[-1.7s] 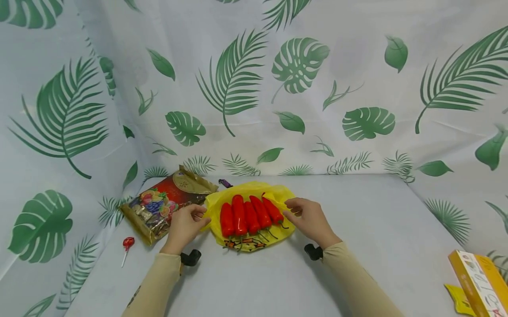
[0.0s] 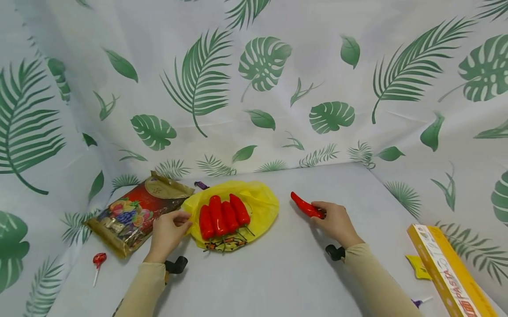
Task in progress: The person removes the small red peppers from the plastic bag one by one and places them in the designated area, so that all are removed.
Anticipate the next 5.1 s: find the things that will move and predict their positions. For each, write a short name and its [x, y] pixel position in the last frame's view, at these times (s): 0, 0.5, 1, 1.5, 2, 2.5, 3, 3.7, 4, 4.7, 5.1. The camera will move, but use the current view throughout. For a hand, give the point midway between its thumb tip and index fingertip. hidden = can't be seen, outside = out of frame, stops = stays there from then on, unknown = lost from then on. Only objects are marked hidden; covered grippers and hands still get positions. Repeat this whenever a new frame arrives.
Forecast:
small red pepper: [307, 207] [322, 207] [314, 207] [320, 204] stops
small red pepper: [240, 210] [240, 210] [240, 210] [240, 210] [237, 207] [246, 208] [293, 212] [315, 210] [310, 208] [318, 211] [318, 211]
right hand: [320, 211] [333, 211] [327, 207] [271, 206] [246, 212] [258, 212] [306, 217] [329, 215] [316, 206] [239, 218] [237, 217]

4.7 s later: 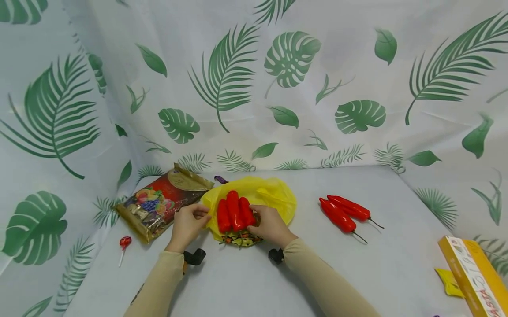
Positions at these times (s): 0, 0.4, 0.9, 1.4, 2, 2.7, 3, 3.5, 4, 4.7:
small red pepper: [246, 212] [246, 212] [270, 215] [313, 220] [335, 223] [336, 216] stops
small red pepper: [235, 215] [235, 215] [235, 215] [235, 215] [235, 215] [235, 215] [251, 212] [249, 208] [269, 210] [318, 220]
right hand: [256, 216] [254, 214] [282, 220] [326, 224] [349, 229] [286, 215] [261, 216] [256, 213] [278, 213] [329, 224]

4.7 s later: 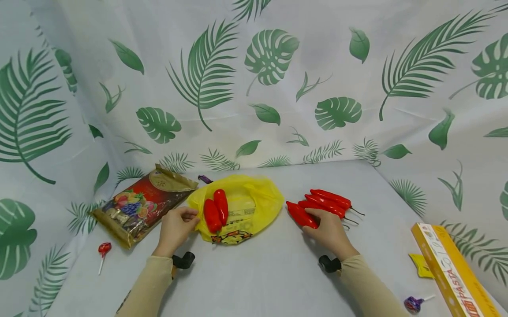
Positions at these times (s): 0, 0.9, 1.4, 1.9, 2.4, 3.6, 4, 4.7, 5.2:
small red pepper: [301, 215] [310, 210] stops
small red pepper: [221, 205] [221, 205] [221, 205] [220, 202] [223, 200] [287, 214] [303, 218] [308, 216] [310, 218]
right hand: [312, 218] [318, 211] [259, 207] [230, 204] [231, 202] [298, 216] [314, 220] [322, 215] [258, 210]

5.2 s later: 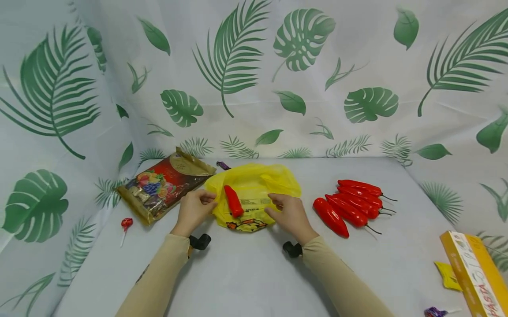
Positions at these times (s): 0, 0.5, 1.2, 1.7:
small red pepper: [233, 202] [231, 198] [249, 200] [295, 212]
right hand: [276, 202] [240, 201] [260, 204] [306, 219]

